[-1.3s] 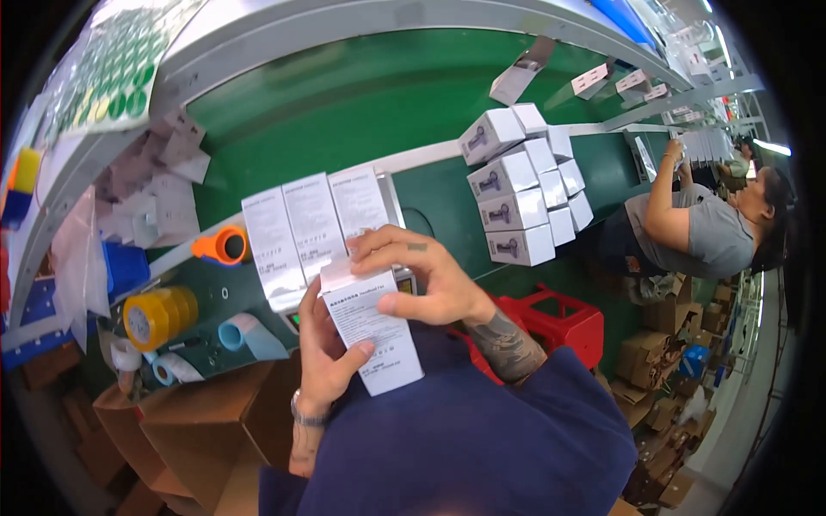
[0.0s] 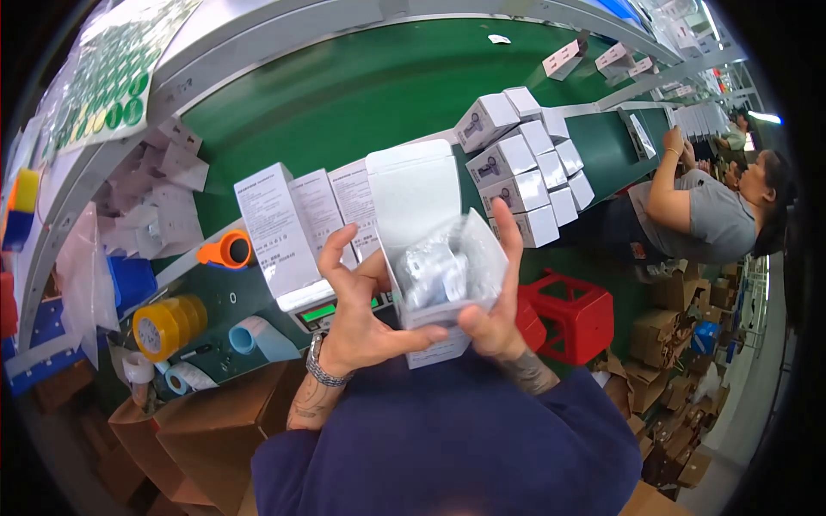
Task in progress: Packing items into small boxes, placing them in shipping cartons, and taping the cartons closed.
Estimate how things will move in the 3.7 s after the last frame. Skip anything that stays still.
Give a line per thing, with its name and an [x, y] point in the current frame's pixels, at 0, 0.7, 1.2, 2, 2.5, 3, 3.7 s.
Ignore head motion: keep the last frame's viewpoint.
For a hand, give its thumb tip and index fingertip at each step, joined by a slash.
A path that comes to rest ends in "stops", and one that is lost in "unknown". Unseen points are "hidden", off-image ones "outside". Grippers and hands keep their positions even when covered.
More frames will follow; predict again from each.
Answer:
small white product box: [436, 277] [398, 336] [404, 327] [343, 219] [343, 219] [328, 250] [250, 419]
small white product box: [277, 232] [277, 232] [277, 232] [277, 232] [277, 232] [256, 285] [256, 443]
left hand: [443, 335]/[356, 223] [389, 312]/[369, 287] [379, 285]/[382, 275] [230, 418]/[221, 409] [251, 277]/[233, 262] [254, 298]/[253, 272] [260, 450]/[259, 440]
right hand: [463, 323]/[473, 209] [404, 288]/[402, 268] [402, 291]/[395, 275] [446, 196]/[441, 176] [416, 208]/[403, 187] [354, 270]/[349, 238] [244, 417]/[246, 399]

